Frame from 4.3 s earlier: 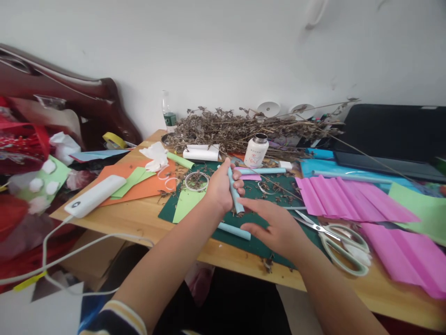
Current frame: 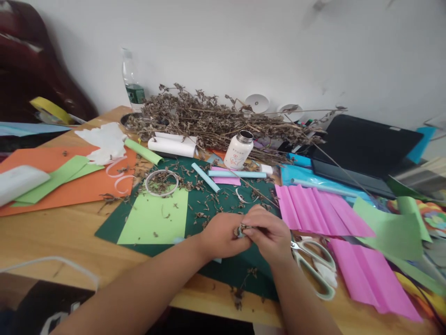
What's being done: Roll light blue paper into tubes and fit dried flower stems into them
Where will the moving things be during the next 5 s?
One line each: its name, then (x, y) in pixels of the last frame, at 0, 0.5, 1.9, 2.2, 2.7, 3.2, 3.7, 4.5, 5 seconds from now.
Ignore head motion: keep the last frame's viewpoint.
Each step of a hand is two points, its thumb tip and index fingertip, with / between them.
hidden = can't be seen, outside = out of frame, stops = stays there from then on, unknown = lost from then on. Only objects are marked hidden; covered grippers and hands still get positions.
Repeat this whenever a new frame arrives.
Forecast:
short curled paper strip: (239, 196) (239, 196) (239, 196) (239, 196) (239, 196) (251, 203) (249, 203) (244, 204) (233, 200)
small dried flower piece: hidden hidden hidden hidden hidden (259, 193) (258, 192) (251, 198) (256, 199)
left hand: (250, 234)/(248, 238) (252, 235)/(246, 239) (252, 235)/(239, 238) (252, 235)/(237, 238) (254, 237)/(238, 240) (253, 235)/(238, 238) (252, 231)/(238, 236) stops

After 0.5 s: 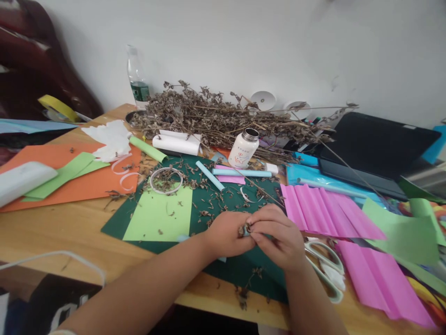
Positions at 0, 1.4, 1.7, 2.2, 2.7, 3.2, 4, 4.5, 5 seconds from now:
short curled paper strip: (245, 196) (245, 196) (245, 196) (245, 196) (256, 202) (254, 202) (250, 203) (239, 199) (239, 199)
small dried flower piece: hidden hidden hidden hidden (264, 193) (263, 192) (256, 197) (262, 199) (250, 225)
left hand: (258, 234)/(252, 238) (258, 234)/(244, 237) (258, 235)/(243, 238) (260, 237)/(244, 239) (259, 235)/(243, 238) (258, 231)/(244, 235) (259, 230)/(244, 234) (259, 229)/(245, 234) (256, 232)/(254, 233)

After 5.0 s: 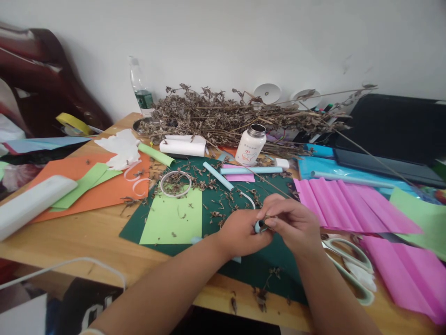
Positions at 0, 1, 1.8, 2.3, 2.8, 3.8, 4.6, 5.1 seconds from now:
left hand: (269, 230)/(268, 231) (271, 231)/(262, 235) (270, 234)/(272, 233) (271, 233)/(263, 235) (271, 236)/(272, 235) (271, 237)/(272, 236) (269, 236)/(266, 238) (275, 239)/(274, 236)
right hand: (265, 219)/(269, 217) (293, 234)/(270, 224) (273, 244)/(260, 231) (300, 238)/(271, 225) (278, 244)/(260, 234) (278, 248)/(262, 238) (285, 243)/(266, 237) (275, 241)/(263, 237)

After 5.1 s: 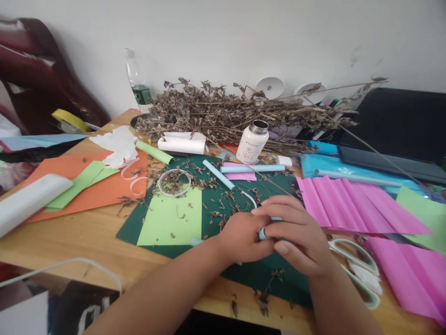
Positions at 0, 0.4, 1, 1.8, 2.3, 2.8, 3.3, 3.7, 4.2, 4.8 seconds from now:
light blue paper tube: (263, 234) (262, 237) (263, 235) (266, 237) (267, 236) (261, 228) (242, 202) (228, 190) (233, 191) (240, 197)
dried flower sprig: hidden hidden hidden hidden (293, 165) (271, 196) (270, 201) (272, 200) (270, 194) (273, 199)
left hand: (278, 242)/(277, 238) (277, 243)/(272, 242) (273, 238)/(260, 242) (274, 240)/(259, 239) (274, 239)/(259, 239) (271, 226)/(265, 232) (255, 200)/(257, 199) (246, 186)/(243, 190) (243, 189)/(242, 183) (257, 198)/(254, 195)
right hand: (280, 246)/(266, 241) (274, 257)/(266, 245) (289, 175)/(287, 172) (266, 171)/(273, 169) (288, 167)/(287, 166) (276, 195)/(275, 191) (265, 203)/(262, 203) (269, 199)/(268, 198) (275, 189)/(273, 191) (276, 191)/(274, 193)

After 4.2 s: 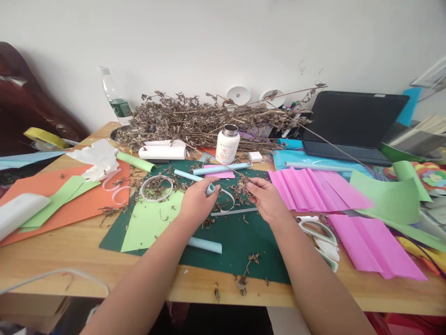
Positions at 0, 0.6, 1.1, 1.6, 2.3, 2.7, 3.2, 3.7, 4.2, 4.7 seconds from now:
light blue paper tube: (210, 190) (216, 194) (213, 192) (215, 193) (209, 189) (214, 194) (237, 222) (239, 221) (243, 226) (237, 221)
left hand: (218, 187)/(218, 182) (229, 193)/(228, 192) (229, 191)/(229, 192) (228, 195)/(227, 199) (224, 189)/(222, 194) (229, 193)/(228, 197) (250, 224)/(246, 230) (251, 224)/(248, 230) (253, 230)/(253, 232) (252, 220)/(254, 225)
right hand: (245, 184)/(245, 185) (243, 185)/(244, 187) (244, 185)/(244, 189) (244, 186)/(242, 189) (244, 191)/(240, 185) (243, 193)/(241, 196) (250, 216)/(250, 223) (252, 214)/(251, 222) (251, 225)/(245, 228) (258, 191)/(253, 189)

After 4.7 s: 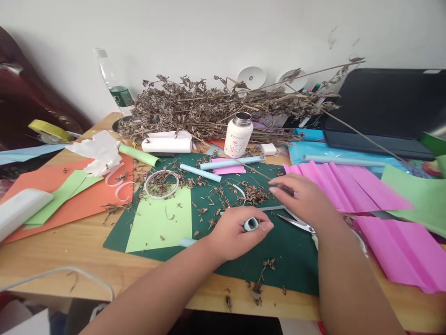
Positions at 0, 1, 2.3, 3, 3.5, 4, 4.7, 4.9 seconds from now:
light blue paper tube: (251, 224) (253, 229) (241, 213) (246, 216) (247, 216) (247, 216) (249, 216) (251, 217)
dried flower sprig: (254, 195) (258, 193) (252, 201) (250, 211) (246, 207) (246, 212) (244, 215) (246, 217)
left hand: (270, 224)/(271, 228) (275, 232)/(273, 238) (255, 214)/(254, 218) (259, 220)/(257, 190) (257, 218)/(259, 193) (258, 220)/(253, 186) (263, 222)/(256, 186) (261, 224)/(256, 187)
right hand: (275, 189)/(268, 187) (263, 193)/(255, 193) (252, 206)/(250, 199) (257, 216)/(256, 220) (255, 210)/(254, 213) (256, 221)/(250, 219) (263, 217)/(253, 218) (259, 221)/(251, 221)

